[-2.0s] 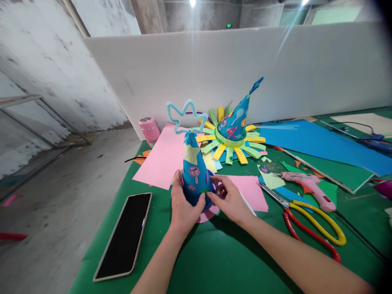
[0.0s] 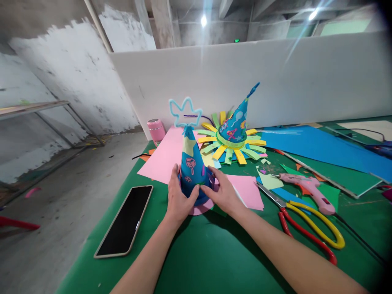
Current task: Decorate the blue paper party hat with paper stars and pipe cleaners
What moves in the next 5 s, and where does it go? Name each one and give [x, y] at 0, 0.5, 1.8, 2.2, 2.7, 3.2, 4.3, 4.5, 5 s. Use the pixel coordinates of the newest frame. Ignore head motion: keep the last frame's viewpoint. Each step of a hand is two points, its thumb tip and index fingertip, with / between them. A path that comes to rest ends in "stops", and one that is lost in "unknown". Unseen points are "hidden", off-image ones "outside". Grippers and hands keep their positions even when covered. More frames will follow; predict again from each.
left hand: [197, 186]/[176, 165] [195, 186]/[176, 164] [194, 186]/[177, 164] [195, 186]/[177, 164] [195, 186]/[178, 164] [195, 186]/[179, 164] [195, 187]/[177, 164] [194, 187]/[176, 164] [203, 190]/[176, 165]
right hand: [203, 187]/[208, 167] [202, 186]/[204, 168] [202, 186]/[204, 168] [201, 186]/[204, 168] [202, 186]/[204, 169] [203, 186]/[204, 169] [202, 185]/[204, 169] [205, 182]/[205, 168] [252, 169]/[253, 158]

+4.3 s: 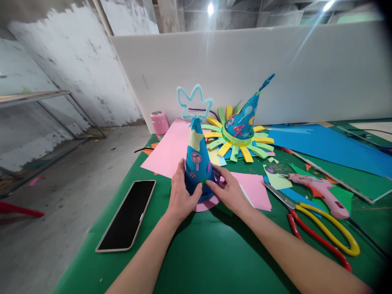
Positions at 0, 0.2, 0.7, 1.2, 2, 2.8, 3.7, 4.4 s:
left hand: [200, 184]/[182, 159] [199, 183]/[181, 159] [209, 187]/[181, 160] [206, 181]/[179, 160] [206, 182]/[177, 160] [200, 182]/[177, 157] [205, 182]/[178, 160] [212, 173]/[183, 153]
right hand: [209, 182]/[210, 165] [212, 179]/[212, 165] [265, 167]/[266, 155] [279, 181]/[280, 168] [269, 183]/[269, 171] [263, 184]/[261, 172] [264, 181]/[264, 170] [286, 201]/[285, 190]

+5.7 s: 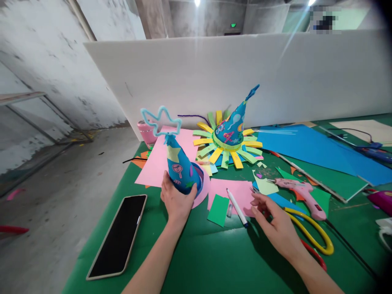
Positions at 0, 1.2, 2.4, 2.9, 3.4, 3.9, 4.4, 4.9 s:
blue party hat with pink brim and pipe cleaner crown: [181, 169] [185, 172] [186, 173] [185, 172] [186, 173] [186, 174] [183, 179] [183, 175]
left hand: [193, 184]/[164, 170] [195, 187]/[167, 172] [190, 196]/[171, 183] [191, 198]/[168, 182] [191, 198]/[169, 183] [189, 199]/[170, 184] [190, 199]/[164, 181] [191, 191]/[165, 172]
right hand: [254, 207]/[252, 196] [247, 196]/[242, 185] [214, 182]/[211, 168] [225, 168]/[223, 158] [199, 155]/[199, 151] [196, 157]/[197, 153] [192, 156]/[192, 153] [193, 157]/[193, 154]

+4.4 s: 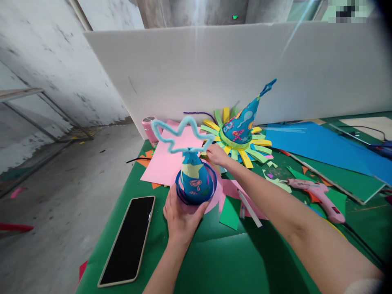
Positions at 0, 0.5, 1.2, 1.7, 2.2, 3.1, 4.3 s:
blue party hat with pink brim and pipe cleaner crown: [195, 180] [195, 176] [193, 171] [193, 171] [194, 172] stops
white marker pen: [250, 209] [250, 209] [250, 209] [250, 209] [250, 209] [250, 209] [270, 213]
clear marker cap: [243, 210] [243, 210] [243, 210] [243, 210] [243, 210] [243, 210] [252, 222]
left hand: [203, 201]/[175, 182] [204, 193]/[176, 173] [203, 187]/[183, 168] [203, 185]/[181, 168] unknown
right hand: [201, 155]/[200, 152] [202, 156]/[201, 153] [224, 163]/[224, 160] [221, 168]/[222, 166] [258, 154]/[259, 153] [288, 222]/[281, 215] [275, 228]/[262, 217]

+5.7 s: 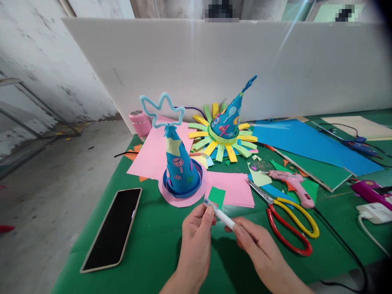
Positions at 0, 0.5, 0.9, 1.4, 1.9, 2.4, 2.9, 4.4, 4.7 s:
white marker pen: [224, 217] [221, 227] [236, 190] [224, 167] [219, 173] [220, 180] [218, 181] [216, 161] [215, 158]
clear marker cap: [209, 205] [206, 209] [224, 179] [217, 166] [211, 173] [210, 180] [207, 182] [210, 160] [209, 159]
small green paper piece: [216, 198] [216, 198] [216, 198] [216, 198] [216, 198] [216, 198] [228, 198] [224, 170] [223, 169]
small pink paper sheet: [230, 189] [230, 189] [230, 189] [230, 189] [230, 189] [237, 196] [237, 200] [231, 167] [230, 167]
left hand: [213, 206]/[217, 210] [209, 213]/[214, 216] [216, 218]/[218, 208] [236, 235]/[231, 213] [240, 235]/[235, 213] [239, 236]/[235, 213] [238, 235]/[234, 210] [237, 193]/[228, 177] unknown
right hand: [235, 227]/[230, 240] [231, 226]/[223, 243] [243, 198]/[241, 207] [232, 170]/[229, 169] [226, 176]/[227, 174] [223, 187]/[229, 185] [226, 195]/[229, 189] [216, 160]/[222, 161] [217, 157]/[217, 159]

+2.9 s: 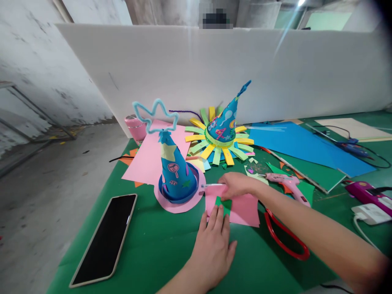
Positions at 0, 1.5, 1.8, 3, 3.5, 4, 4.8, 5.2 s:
blue party hat with yellow and green fringe: [224, 125] [224, 125] [224, 125] [222, 127] [222, 124] [233, 112] [225, 129] [244, 115]
white marker pen: [215, 185] [213, 164] [212, 162] [238, 122] [239, 109] [255, 88] [238, 112] [268, 91]
clear marker cap: [204, 186] [207, 164] [206, 163] [236, 117] [239, 101] [255, 78] [237, 103] [269, 81]
small green paper piece: [223, 205] [219, 176] [219, 175] [215, 171] stops
small pink paper sheet: [233, 206] [227, 171] [226, 171] [223, 167] stops
left hand: [235, 241]/[231, 215] [234, 198]/[225, 181] unknown
right hand: [223, 199]/[227, 193] [213, 164]/[219, 165] [214, 161]/[214, 162] [226, 129]/[239, 119] [225, 115]/[232, 109] [237, 101]/[243, 99] [225, 119]/[231, 114] [248, 102]/[256, 94]

